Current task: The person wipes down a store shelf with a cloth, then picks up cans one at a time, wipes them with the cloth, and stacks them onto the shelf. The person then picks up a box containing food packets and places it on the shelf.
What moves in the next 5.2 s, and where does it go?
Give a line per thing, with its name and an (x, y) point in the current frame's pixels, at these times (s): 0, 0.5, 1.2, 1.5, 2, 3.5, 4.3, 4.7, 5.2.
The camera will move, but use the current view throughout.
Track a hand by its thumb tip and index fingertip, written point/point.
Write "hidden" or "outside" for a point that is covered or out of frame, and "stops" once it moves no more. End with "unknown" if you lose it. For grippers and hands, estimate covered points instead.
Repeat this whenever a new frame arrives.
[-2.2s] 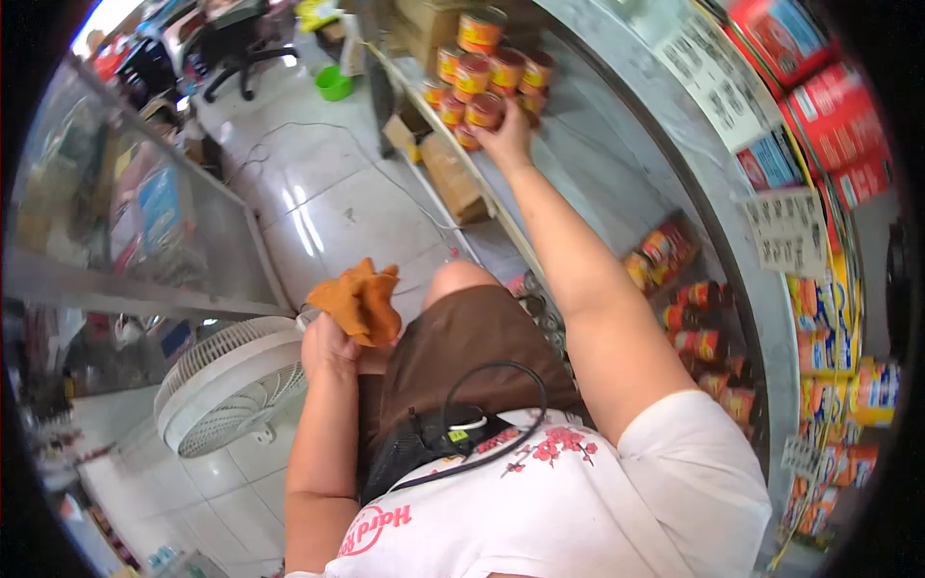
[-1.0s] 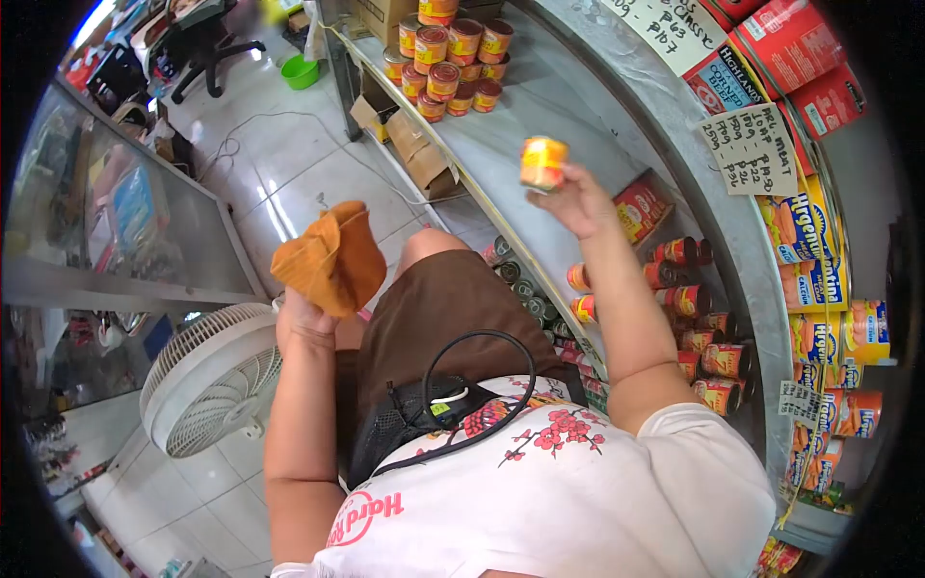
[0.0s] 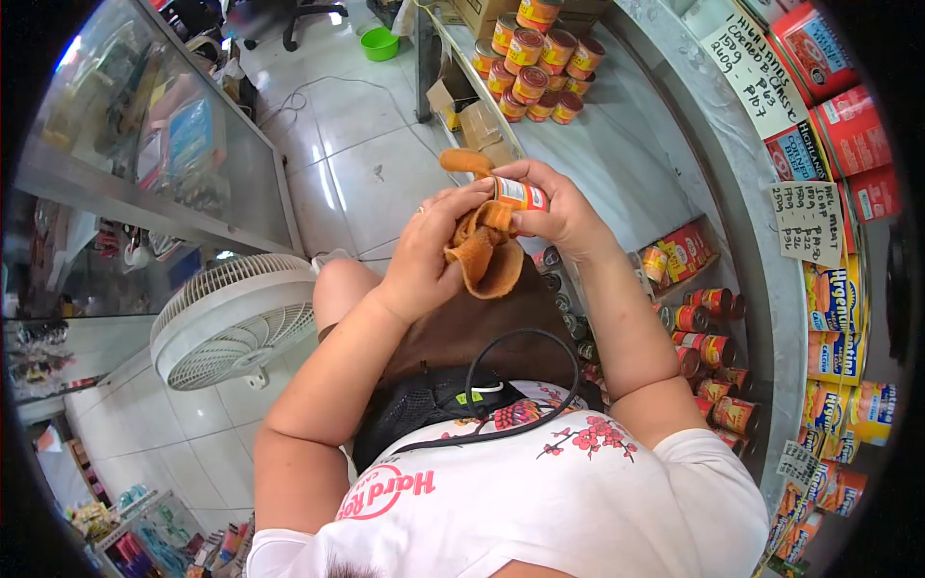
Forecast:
orange cloth: (484, 246) (486, 246) (399, 211) (350, 224) (418, 220) (380, 240) (524, 232) (517, 232) (406, 201)
small yellow and red can: (519, 195) (525, 180) (535, 186) (529, 159) (506, 145) (560, 87) stops
small yellow and red can: (653, 263) (653, 263) (653, 263) (653, 263) (653, 263) (656, 261) hidden hidden (562, 165)
left hand: (478, 239)/(482, 193) (471, 241)/(477, 199) (374, 176)/(390, 141) (303, 201)/(348, 174) (387, 187)/(427, 175) (355, 227)/(376, 216) (516, 239)/(527, 188) (504, 230)/(517, 185) (388, 171)/(416, 154)
right hand: (509, 220)/(497, 178) (528, 203)/(521, 153) (572, 183)/(517, 157) (558, 153)/(507, 146) (494, 161)/(521, 116) (648, 263)/(665, 255) (540, 209)/(517, 199) (540, 207)/(524, 186) (595, 158)/(549, 152)

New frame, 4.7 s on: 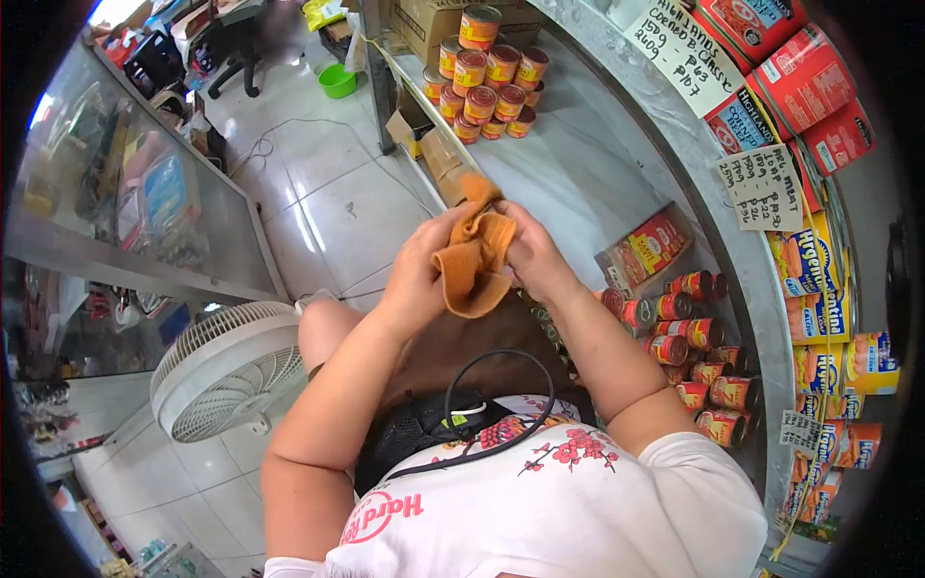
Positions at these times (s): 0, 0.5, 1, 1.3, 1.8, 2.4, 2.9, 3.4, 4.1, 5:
orange cloth: (474, 254) (367, 240) (371, 251) (401, 236) (369, 247) (346, 268) (349, 265) (349, 267) (357, 270) (378, 266)
small yellow and red can: hidden (505, 183) (497, 183) (458, 210) (505, 175) (550, 109) (533, 79) (499, 80) stops
left hand: (462, 254)/(468, 210) (346, 214)/(371, 193) (347, 228)/(376, 206) (394, 218)/(420, 203) (344, 233)/(367, 210) (322, 262)/(337, 247) (328, 257)/(342, 245) (328, 259)/(339, 248) (312, 274)/(339, 252) (358, 237)/(389, 225)
right hand: (494, 226)/(477, 208) (542, 169)/(497, 171) (533, 168)/(489, 172) (483, 192)/(457, 183) (535, 162)/(498, 159) (541, 113)/(552, 100) (523, 85)/(545, 69) (491, 86)/(522, 55) (651, 278)/(654, 269) (541, 278)/(542, 238)

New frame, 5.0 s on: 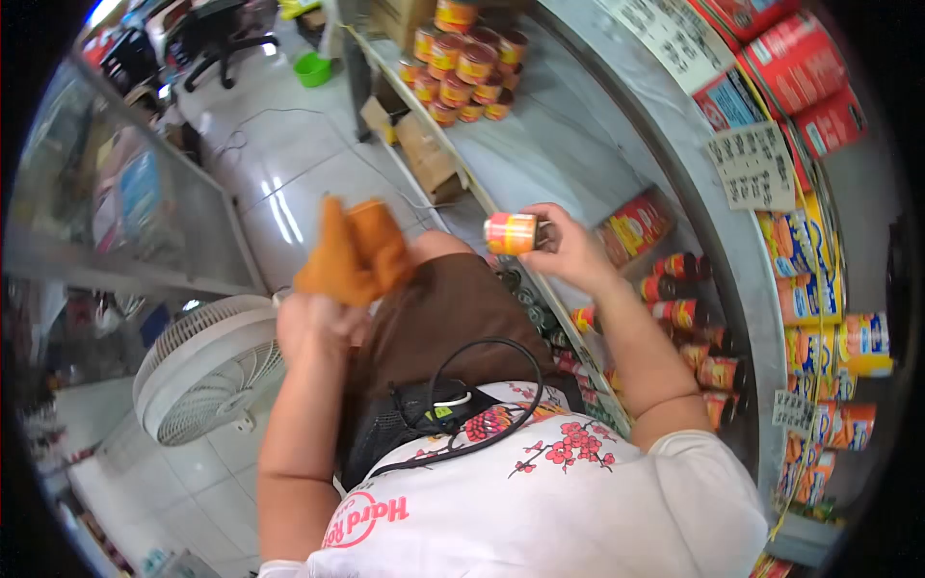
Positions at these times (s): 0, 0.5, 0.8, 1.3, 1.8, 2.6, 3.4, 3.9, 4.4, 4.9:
orange cloth: (354, 253) (376, 237) (403, 236) (416, 244) (416, 252) (375, 222) (370, 228) (321, 248) (328, 248) (331, 224)
small yellow and red can: (513, 233) (414, 183) hidden hidden hidden (426, 193) (408, 199) (534, 105) (518, 98) (524, 102)
left hand: (333, 223)/(365, 210) (361, 214)/(374, 203) (409, 252)/(405, 218) (421, 259)/(405, 214) (422, 259)/(407, 218) (364, 208)/(388, 190) (369, 217)/(381, 199) (314, 234)/(317, 223) (319, 235)/(328, 228) (316, 216)/(324, 208)
right hand: (523, 260)/(523, 219) (397, 209)/(412, 159) (415, 239)/(423, 159) (412, 233)/(421, 155) (408, 256)/(411, 167) (413, 220)/(419, 157) (419, 223)/(424, 163) (529, 115)/(534, 92) (518, 101)/(516, 83) (465, 178)/(457, 167)

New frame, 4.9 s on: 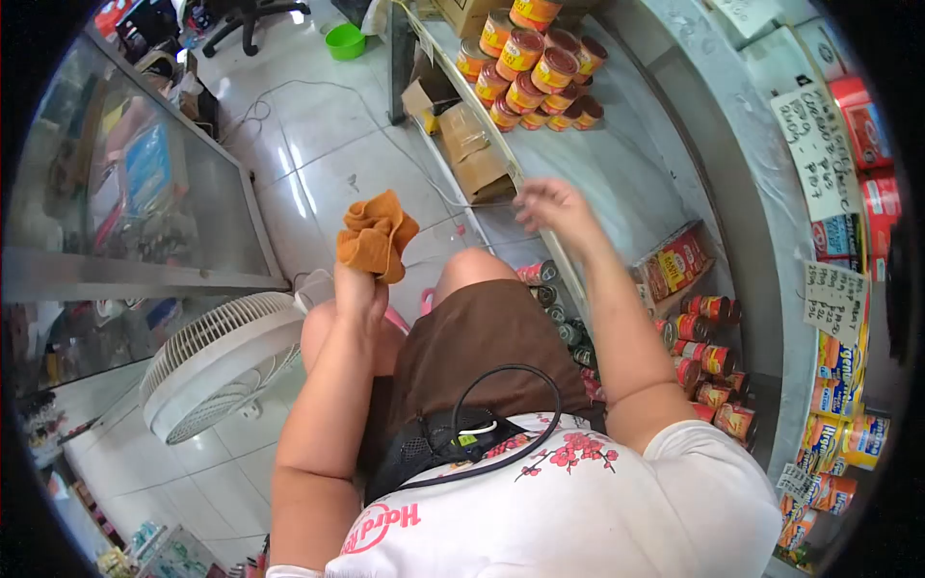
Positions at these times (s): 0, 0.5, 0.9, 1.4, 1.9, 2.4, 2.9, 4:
orange cloth: (376, 236) (380, 234) (409, 228) (421, 220) (418, 277) (425, 300) (416, 286) (393, 282)
cardboard box of red food packets: (672, 266) (672, 266) (672, 266) (672, 266) (672, 266) (672, 266) (679, 265) (629, 234)
left hand: (360, 226)/(367, 215) (378, 225)/(381, 219) (412, 225)/(410, 221) (420, 211)/(424, 209) (407, 255)/(420, 243) (414, 276)/(428, 263) (419, 255)/(432, 253) (388, 256)/(403, 249)
right hand: (533, 202)/(524, 188) (527, 334)/(528, 328) (527, 374)/(536, 359) (512, 357)/(518, 348) (532, 343)/(530, 339) (602, 298)/(614, 278) (640, 274)/(647, 267) (634, 254)/(638, 250)

